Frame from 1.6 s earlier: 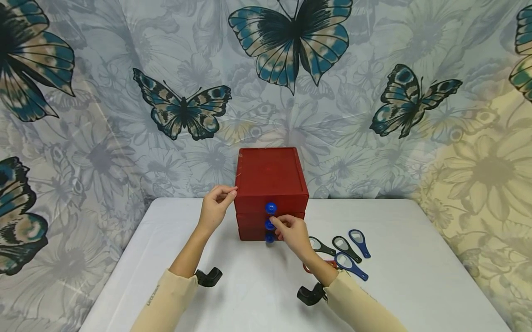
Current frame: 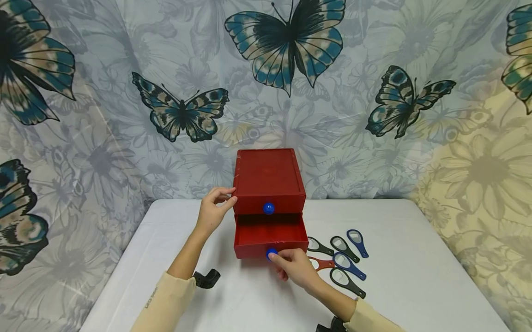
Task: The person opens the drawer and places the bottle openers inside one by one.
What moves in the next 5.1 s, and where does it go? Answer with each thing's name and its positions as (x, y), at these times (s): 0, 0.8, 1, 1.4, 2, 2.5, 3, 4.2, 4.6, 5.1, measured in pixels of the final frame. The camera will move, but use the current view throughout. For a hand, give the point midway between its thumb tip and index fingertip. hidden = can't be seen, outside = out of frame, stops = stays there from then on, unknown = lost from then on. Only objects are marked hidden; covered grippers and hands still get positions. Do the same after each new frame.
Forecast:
red middle drawer with blue knob: (270, 237) (270, 248) stops
blue bottle opener: (357, 243) (357, 243) (357, 243) (357, 243) (357, 243) (357, 243) (357, 243) (355, 241) (354, 236) (339, 208)
right hand: (277, 262) (276, 287) (276, 289) (275, 289) (284, 297) (345, 263) (372, 240) (368, 250) (366, 241) (351, 212)

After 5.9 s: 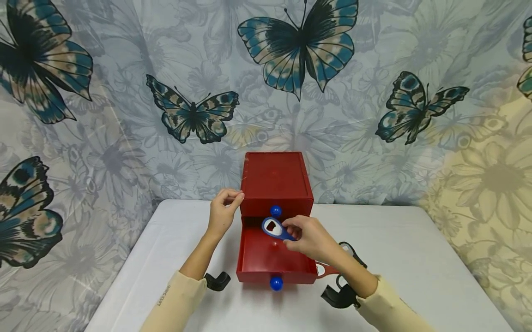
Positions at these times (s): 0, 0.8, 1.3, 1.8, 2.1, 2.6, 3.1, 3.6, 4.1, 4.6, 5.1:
blue bottle opener: (278, 231) (259, 261) stops
black bottle opener: (351, 253) (351, 253) (351, 253) (351, 253) (351, 253) (351, 253) (351, 254) (352, 252) (351, 252) (345, 235) (334, 227)
right hand: (290, 238) (268, 265) (295, 240) (343, 230) (353, 241) (364, 257) (367, 260) (366, 259) (364, 258) (357, 242) (346, 235)

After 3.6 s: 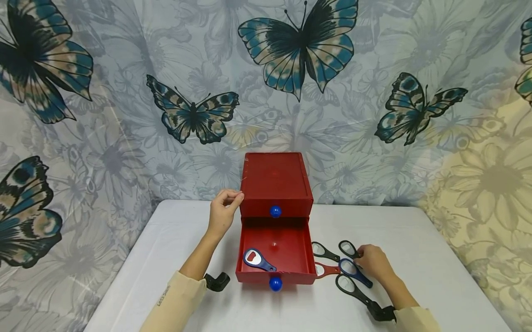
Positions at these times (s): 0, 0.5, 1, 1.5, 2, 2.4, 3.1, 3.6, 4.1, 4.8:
black bottle opener: (352, 253) (351, 252) (344, 236) (334, 227) (310, 227) (285, 236) (268, 240) (267, 245) stops
right hand: (365, 259) (364, 258) (356, 242) (346, 235) (324, 235) (299, 244) (277, 246) (278, 252) (285, 242) (333, 242)

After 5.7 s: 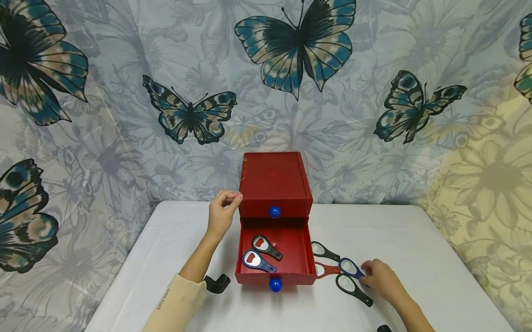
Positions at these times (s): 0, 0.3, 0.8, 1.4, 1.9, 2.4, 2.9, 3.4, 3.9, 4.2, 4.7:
blue bottle opener: (354, 271) (354, 271) (353, 270) (354, 270) (349, 255) (337, 243) (314, 237) (290, 235) (284, 235) (282, 239) (284, 241)
right hand: (369, 276) (370, 278) (368, 278) (368, 278) (363, 265) (350, 253) (328, 245) (304, 242) (297, 241) (295, 246) (296, 248)

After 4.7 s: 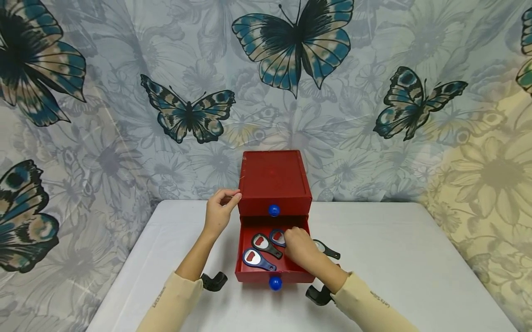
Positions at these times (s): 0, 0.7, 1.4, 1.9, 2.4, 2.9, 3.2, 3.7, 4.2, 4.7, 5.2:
red middle drawer with blue knob: (275, 252) (275, 252) (275, 252) (275, 252) (273, 251) (274, 238) (274, 230) (273, 224) stops
right hand: (296, 247) (288, 244) (286, 291) (282, 295) (277, 289) (279, 259) (279, 243) (278, 231) (282, 238) (278, 243) (278, 257)

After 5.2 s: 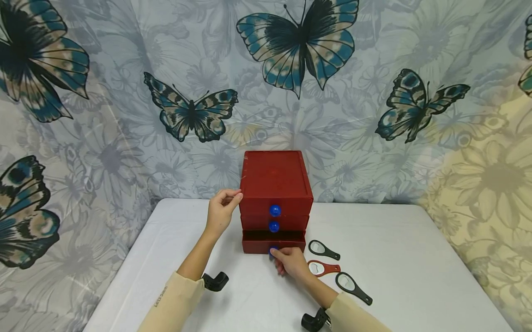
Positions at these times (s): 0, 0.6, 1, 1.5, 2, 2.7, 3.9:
red bottom drawer with blue knob: (274, 243) (274, 258) stops
right hand: (278, 257) (279, 290) (279, 294) (279, 294) (305, 298) (356, 285) (361, 293)

